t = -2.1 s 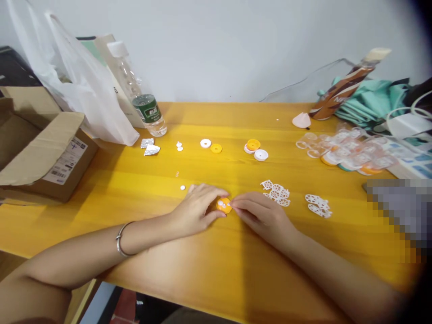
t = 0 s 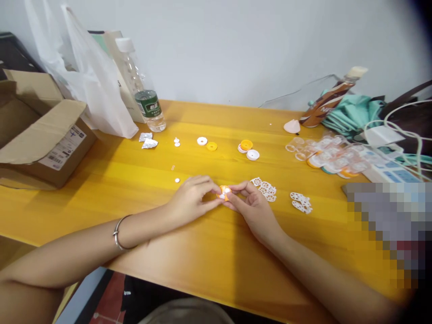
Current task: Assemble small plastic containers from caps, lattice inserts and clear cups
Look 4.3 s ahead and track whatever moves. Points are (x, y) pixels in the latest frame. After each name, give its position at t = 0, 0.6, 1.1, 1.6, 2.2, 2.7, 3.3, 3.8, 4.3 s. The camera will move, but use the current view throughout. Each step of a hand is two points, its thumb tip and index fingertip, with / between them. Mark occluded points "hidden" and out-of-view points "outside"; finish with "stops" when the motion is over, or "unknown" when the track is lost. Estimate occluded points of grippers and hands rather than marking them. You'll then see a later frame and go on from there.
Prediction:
white round cap: (253, 155) (253, 155) (253, 155) (253, 155) (253, 155) (253, 155) (266, 152) (203, 179) (207, 187)
left hand: (224, 199)/(222, 195) (224, 196)/(219, 195) (221, 196)/(220, 195) (223, 196)/(221, 197) (219, 197)/(223, 194) (221, 170)/(226, 164) (261, 152)/(269, 148) (198, 187)/(207, 172) (203, 191)/(211, 179)
right hand: (226, 192)/(232, 192) (226, 192)/(235, 193) (228, 191)/(237, 190) (228, 191)/(238, 189) (229, 195)/(233, 184) (227, 198)/(230, 185) (223, 209)/(222, 193) (223, 205)/(223, 191) (222, 203)/(224, 190)

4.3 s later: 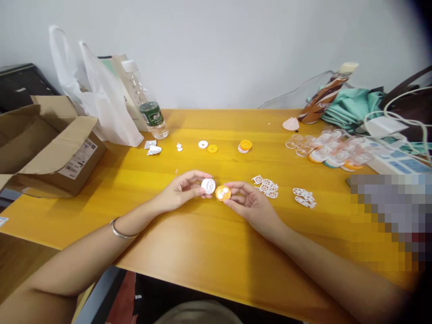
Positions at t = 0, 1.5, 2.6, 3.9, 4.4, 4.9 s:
white round cap: (208, 186) (216, 199) stops
left hand: (205, 190)/(212, 178) (217, 209)/(220, 194) (217, 207)/(219, 196) (215, 211)/(221, 198) (215, 208)/(218, 195) (215, 209)/(222, 197)
right hand: (224, 201)/(225, 189) (222, 206)/(218, 194) (220, 211)/(217, 196) (220, 204)/(229, 193) (242, 189)/(246, 187) (300, 188)/(305, 190)

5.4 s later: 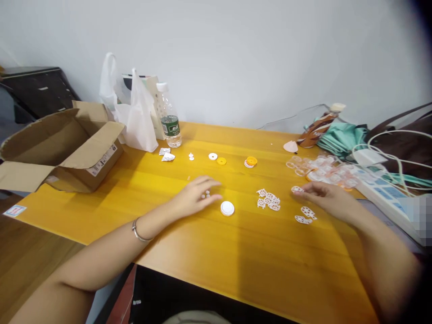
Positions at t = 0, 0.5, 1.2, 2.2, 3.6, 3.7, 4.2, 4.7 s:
white lattice insert: (297, 190) (280, 201) (248, 190) (243, 198) (238, 199) stops
white lattice insert: hidden hidden (242, 189) (228, 191) (233, 197) (234, 199) stops
left hand: (218, 197)/(222, 185) (206, 179)/(210, 176) (219, 187)/(223, 185) (228, 189)/(220, 187) (232, 201)/(238, 195) (233, 201)/(240, 197) (235, 204)/(241, 200) (237, 204)/(242, 200)
right hand: (292, 191)/(298, 195) (279, 204)/(280, 207) (248, 192)/(251, 196) (251, 196)/(249, 195) (242, 204)/(242, 196) (243, 204)/(245, 194) (243, 205)/(249, 191) (242, 204)/(250, 191)

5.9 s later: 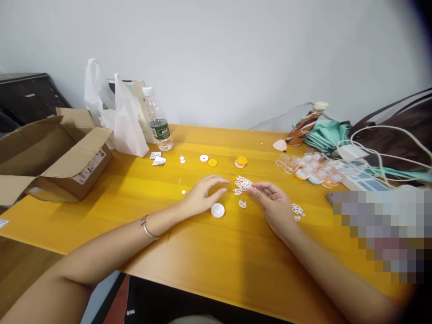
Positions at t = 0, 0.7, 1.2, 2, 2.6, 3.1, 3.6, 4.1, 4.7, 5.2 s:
white lattice insert: (244, 184) (250, 184) (233, 195) (232, 201) (232, 198) (232, 197) (218, 206) (220, 208) (222, 209) (222, 214)
white lattice insert: (238, 191) (239, 189) (221, 187) (227, 200) (228, 197) (228, 195) (216, 205) (218, 207) (220, 208) hidden
left hand: (225, 192)/(231, 184) (237, 180)/(242, 177) (223, 195)/(221, 187) (229, 204)/(233, 199) (231, 201)/(229, 193) (233, 198)/(224, 187) (217, 208)/(224, 210) (218, 209)/(223, 209) (221, 211)/(224, 213) (239, 204)/(237, 193)
right hand: (249, 190)/(252, 188) (252, 188)/(257, 184) (237, 200)/(242, 191) (234, 204)/(238, 194) (233, 202)/(238, 193) (234, 200)/(240, 191) (220, 217)/(225, 199) (220, 218)/(225, 200) (221, 218)/(222, 210) (224, 220)/(223, 211)

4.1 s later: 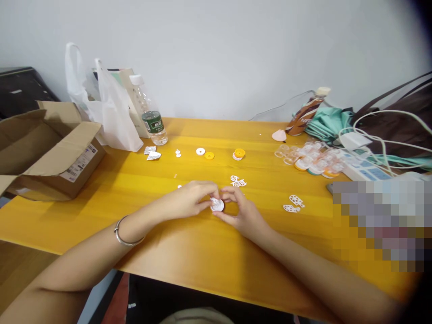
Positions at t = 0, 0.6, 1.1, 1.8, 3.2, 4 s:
white round cap: (217, 205) (218, 206) (220, 208) (222, 217) (224, 203) (216, 205)
white lattice insert: (216, 202) (218, 203) (218, 208) (220, 216) (224, 200) (214, 195)
bunch of clear plastic cups: (285, 154) (285, 154) (285, 154) (291, 158) (248, 165) (248, 165)
left hand: (214, 203)/(219, 203) (217, 205)/(220, 207) (235, 197)/(232, 186) (296, 156)/(300, 157) (206, 187)/(204, 172) (203, 185)/(203, 171)
right hand: (217, 212)/(221, 194) (217, 212)/(218, 204) (221, 214)/(220, 205) (224, 226)/(219, 215) (220, 214)/(221, 198) (215, 210)/(212, 196)

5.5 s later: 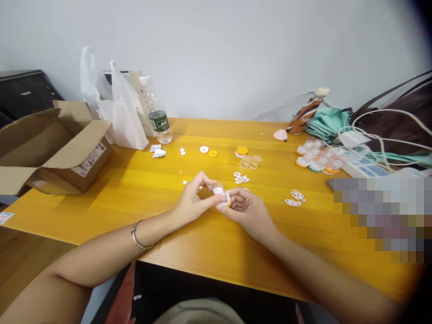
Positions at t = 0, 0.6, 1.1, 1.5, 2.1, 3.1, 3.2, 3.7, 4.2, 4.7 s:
left hand: (222, 197)/(215, 186) (220, 191)/(221, 181) (217, 190)/(225, 184) (216, 189)/(224, 184) (218, 192)/(222, 182) (219, 191)/(223, 179) (220, 192)/(224, 181) (219, 188)/(221, 174) (219, 192)/(218, 172) (223, 193)/(222, 183)

